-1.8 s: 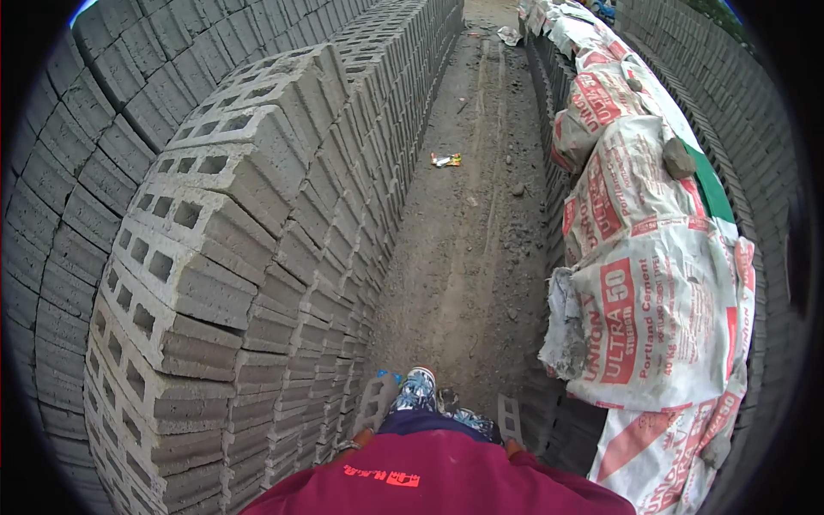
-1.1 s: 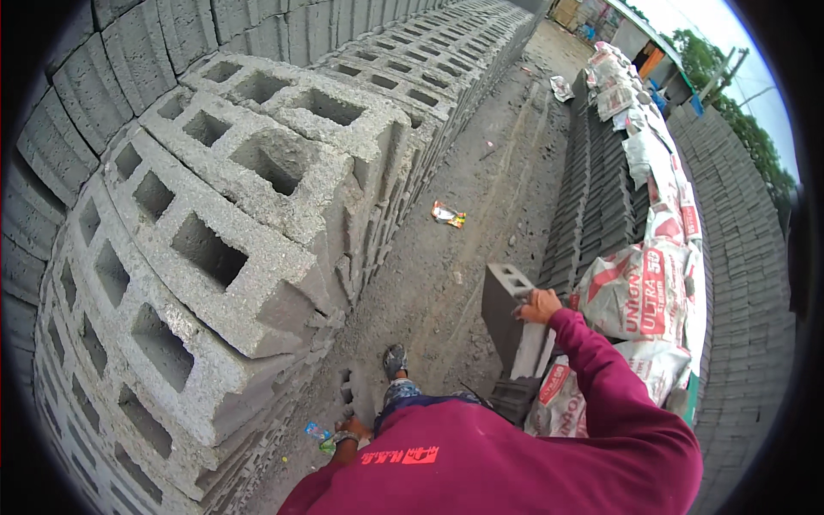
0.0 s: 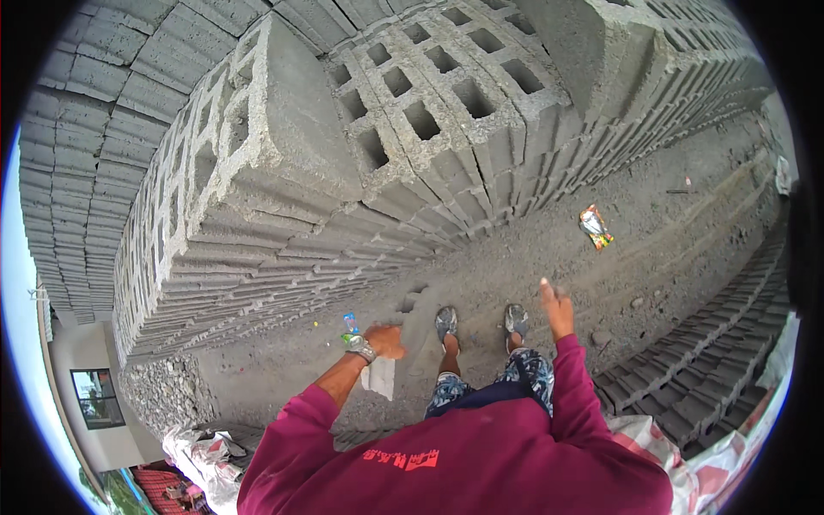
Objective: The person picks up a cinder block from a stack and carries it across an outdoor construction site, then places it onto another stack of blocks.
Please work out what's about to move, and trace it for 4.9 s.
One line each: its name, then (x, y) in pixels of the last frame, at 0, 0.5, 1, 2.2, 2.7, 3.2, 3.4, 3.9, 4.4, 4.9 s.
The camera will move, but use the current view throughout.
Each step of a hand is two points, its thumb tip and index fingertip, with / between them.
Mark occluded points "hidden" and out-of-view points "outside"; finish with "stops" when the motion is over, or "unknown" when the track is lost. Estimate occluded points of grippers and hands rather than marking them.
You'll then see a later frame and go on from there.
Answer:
rough gray cinder block: (397, 328) (502, 313) (376, 269) (395, 91) (389, 83) (313, 55) (315, 55) (325, 58) (316, 68) (316, 68)
gray cinder block: (605, 51) (605, 51) (605, 51) (605, 51) (605, 51) (605, 51) (605, 51) (605, 51) (605, 51) outside
left hand: (404, 352)/(392, 339) (451, 432)/(450, 388) (412, 418)/(374, 380) (374, 68)/(348, 30) (377, 54)/(346, 44) (324, 37)/(304, 30) (324, 37)/(303, 32) (329, 34)/(309, 31) outside outside
right hand: (544, 286)/(549, 289) (565, 314)/(542, 288) (502, 147)/(458, 133) (487, 256)/(510, 159) (502, 232)/(520, 180) (389, 153)/(412, 132) (377, 153)/(404, 127) (400, 179)/(425, 104) (628, 127)/(648, 91) (620, 108)/(628, 86)

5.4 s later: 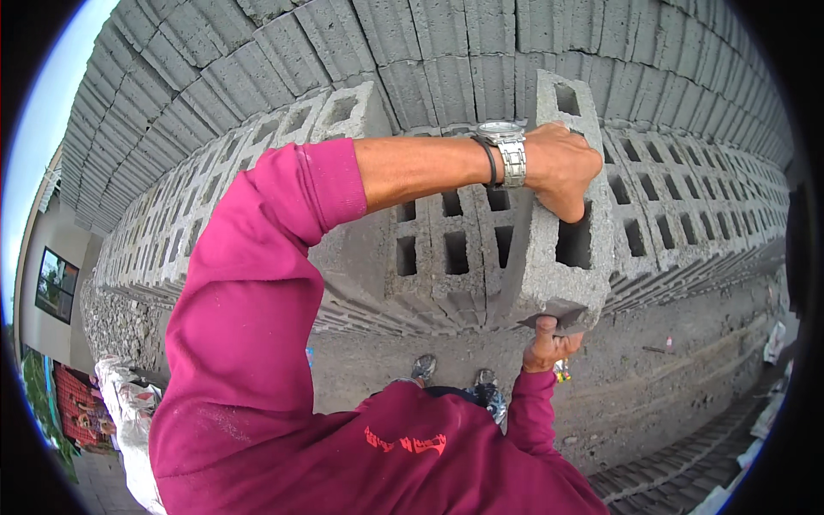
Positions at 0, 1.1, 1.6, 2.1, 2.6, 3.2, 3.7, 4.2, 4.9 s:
rough gray cinder block: (350, 131) (350, 131) (350, 131) (350, 131) (350, 131) (337, 211) (357, 209) (363, 215) (341, 202)
gray cinder block: (561, 212) (401, 186) (399, 187) (406, 203) stops
left hand: (570, 206)/(548, 179) (401, 188)/(399, 152) (396, 181)/(396, 143) (228, 249)/(226, 230) (317, 341)/(310, 325) (382, 291)/(350, 293) (386, 281)/(359, 292) (389, 280)/(359, 290) (375, 310)/(361, 311)
right hand: (543, 316)/(563, 298) (396, 284)/(446, 235) (401, 283)/(449, 231) (454, 274)/(472, 222) (383, 201)/(387, 169) (345, 130)/(338, 96) (344, 134)/(326, 109) (341, 134)/(323, 115) (326, 83)/(334, 74)

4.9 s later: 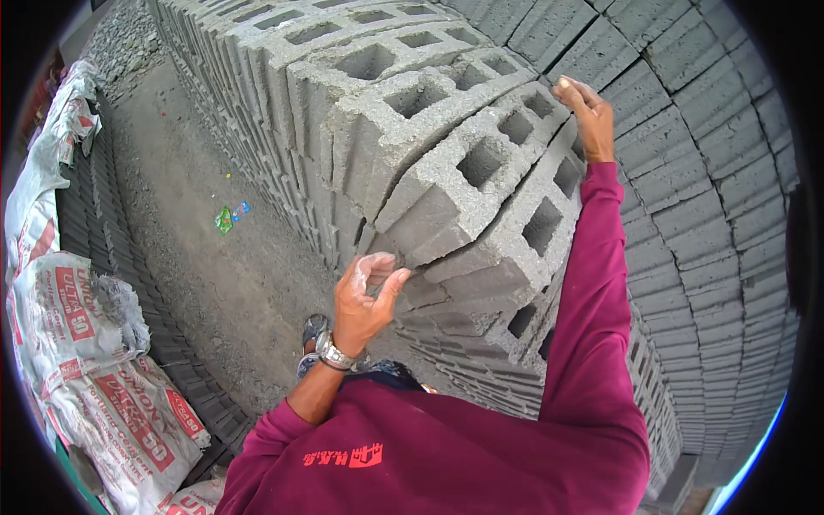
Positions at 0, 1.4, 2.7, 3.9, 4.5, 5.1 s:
left hand: (404, 274)/(389, 261) (106, 126)/(120, 118) (102, 68)/(104, 71) (143, 43)/(142, 45) (190, 8)/(190, 10) outside
right hand: (566, 85)/(564, 80) (148, 134)/(153, 135) (147, 76)/(149, 77) (185, 19)/(185, 21) outside outside

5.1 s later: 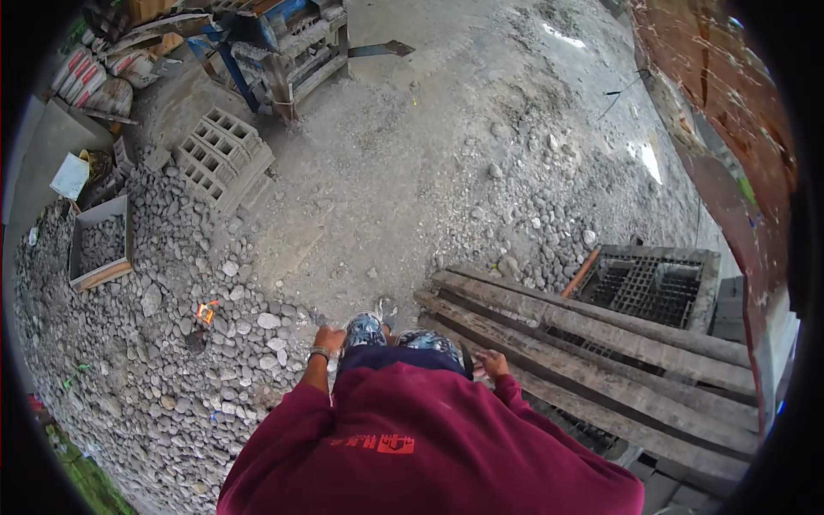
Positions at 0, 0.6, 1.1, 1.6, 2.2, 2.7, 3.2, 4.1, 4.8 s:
left hand: (340, 331)/(341, 338) (371, 155)/(374, 164) (417, 54)/(416, 62) (406, 33)/(407, 39) outside outside outside outside outside
right hand: (479, 356)/(477, 355) (528, 156)/(526, 164) (530, 118)/(531, 125) outside outside outside outside outside outside

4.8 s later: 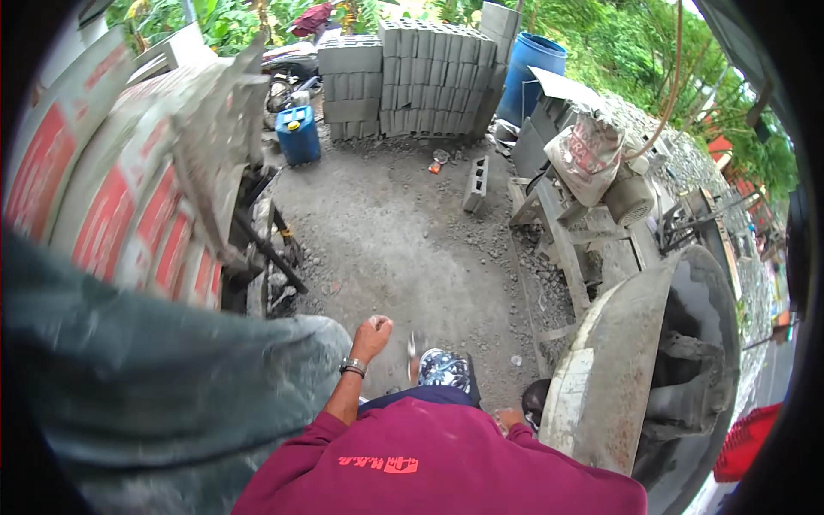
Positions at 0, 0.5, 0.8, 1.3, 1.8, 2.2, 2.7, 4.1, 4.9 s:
gray cinder block: (500, 28) (500, 28) (500, 28) (500, 28) (500, 28) (506, 28) (500, 23) (425, 177) (410, 195)
left hand: (387, 324)/(386, 324) (351, 274)/(354, 281) (346, 242)/(346, 251) (330, 125)/(331, 131) (350, 151)/(351, 155) (373, 108)/(372, 114) (469, 51)/(473, 60) (386, 68)/(383, 73) (336, 56)/(335, 52)
right hand: (493, 413)/(493, 413) (477, 255)/(481, 257) (435, 139)/(435, 144) (451, 158)/(453, 165) (505, 22)/(510, 21) (512, 19)/(520, 14) (498, 14)/(507, 14) (414, 163)/(424, 172) (386, 181)/(393, 191)

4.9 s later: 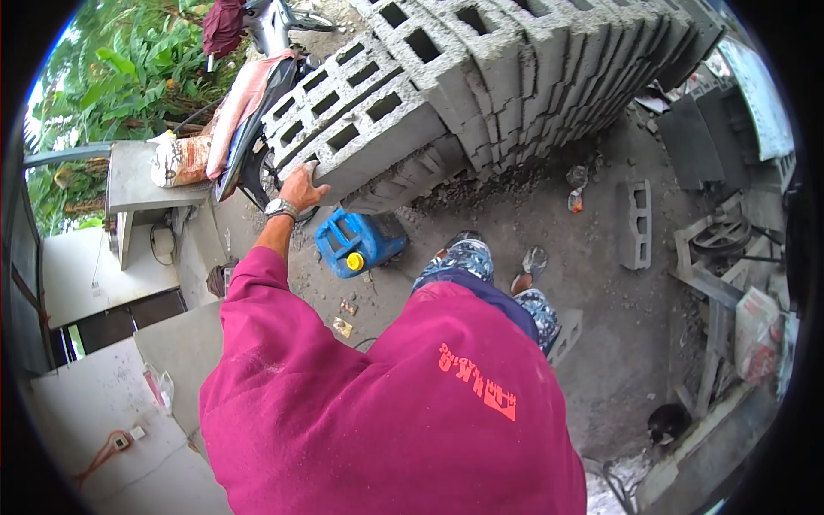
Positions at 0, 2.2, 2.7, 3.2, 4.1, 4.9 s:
gray cinder block: (564, 337) (522, 409) (542, 460) (537, 485) outside outside
gray cinder block: (367, 138) (634, 347) (632, 444) (605, 484) (610, 508) outside
left hand: (327, 187)/(315, 167) (629, 358)/(635, 348) (635, 452)/(638, 447) (606, 494)/(608, 489) outside/(609, 512) outside
right hand: (538, 367)/(548, 366) (527, 418)/(523, 416) (547, 472)/(547, 469) (538, 500)/(536, 497) outside outside

